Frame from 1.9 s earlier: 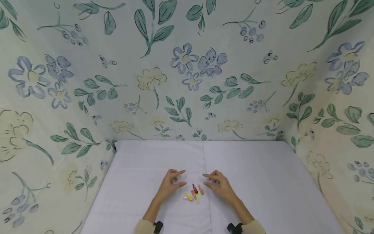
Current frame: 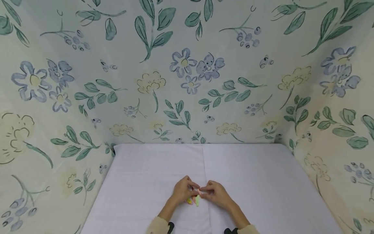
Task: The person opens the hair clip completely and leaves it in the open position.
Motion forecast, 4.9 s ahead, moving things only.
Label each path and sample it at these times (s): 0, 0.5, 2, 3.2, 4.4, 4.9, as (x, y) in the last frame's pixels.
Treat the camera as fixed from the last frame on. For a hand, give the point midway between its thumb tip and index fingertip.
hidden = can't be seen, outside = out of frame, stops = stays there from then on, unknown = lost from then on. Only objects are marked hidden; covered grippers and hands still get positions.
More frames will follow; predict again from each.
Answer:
salmon pink hair clip: (200, 192) (200, 192) (198, 185) (199, 182) (190, 172) (191, 170)
left hand: (202, 192) (202, 192) (199, 184) (199, 182) (190, 173) (192, 170)
right hand: (204, 194) (204, 194) (203, 188) (205, 184) (196, 174) (197, 170)

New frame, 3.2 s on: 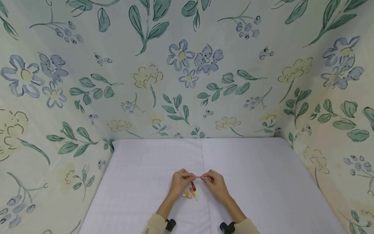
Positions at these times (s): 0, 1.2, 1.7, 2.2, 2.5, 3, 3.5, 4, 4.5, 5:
salmon pink hair clip: (198, 177) (189, 167) (190, 165) stops
left hand: (198, 178) (189, 168) (190, 165) stops
right hand: (204, 179) (195, 169) (196, 166) stops

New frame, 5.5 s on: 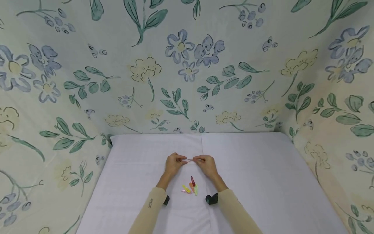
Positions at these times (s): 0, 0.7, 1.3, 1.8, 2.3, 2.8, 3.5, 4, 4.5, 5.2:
left hand: (189, 161) (188, 161) (184, 169) (187, 179) (193, 182) (195, 185) (196, 186) (195, 184) stops
right hand: (197, 160) (197, 159) (201, 165) (201, 177) (199, 185) (199, 186) (198, 185) (199, 184) stops

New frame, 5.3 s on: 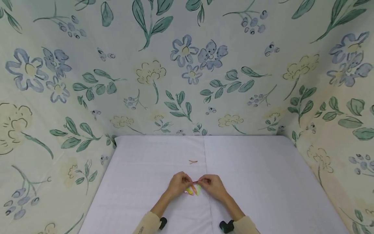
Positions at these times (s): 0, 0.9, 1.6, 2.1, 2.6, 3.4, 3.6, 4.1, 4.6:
dark red hair clip: (195, 182) (194, 180) (193, 178) (193, 173) (194, 169) (193, 167) stops
left hand: (194, 184) (194, 183) (192, 180) (193, 175) (193, 170) (193, 168) stops
right hand: (201, 183) (199, 181) (197, 179) (199, 175) (200, 171) (199, 167) stops

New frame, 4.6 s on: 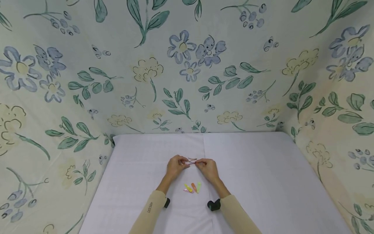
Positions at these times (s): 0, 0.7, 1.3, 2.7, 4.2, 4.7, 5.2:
light green hair clip: (199, 187) (199, 187) (199, 187) (199, 188) (199, 181) (196, 179) (195, 177)
left hand: (191, 164) (189, 167) (193, 180) (201, 188) (198, 184) (195, 180) (194, 179)
right hand: (199, 164) (201, 165) (204, 178) (203, 187) (205, 181) (202, 181) (201, 179)

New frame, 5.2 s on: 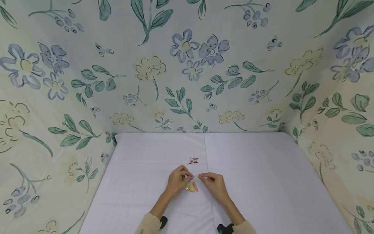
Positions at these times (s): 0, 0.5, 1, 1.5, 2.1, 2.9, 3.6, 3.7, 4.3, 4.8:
light green hair clip: (196, 176) (193, 174) (191, 172) (193, 173) (193, 170) (193, 166) stops
left hand: (195, 179) (193, 175) (192, 174) (193, 173) (192, 169) stops
right hand: (202, 178) (199, 176) (198, 174) (198, 174) (199, 170) (199, 168) stops

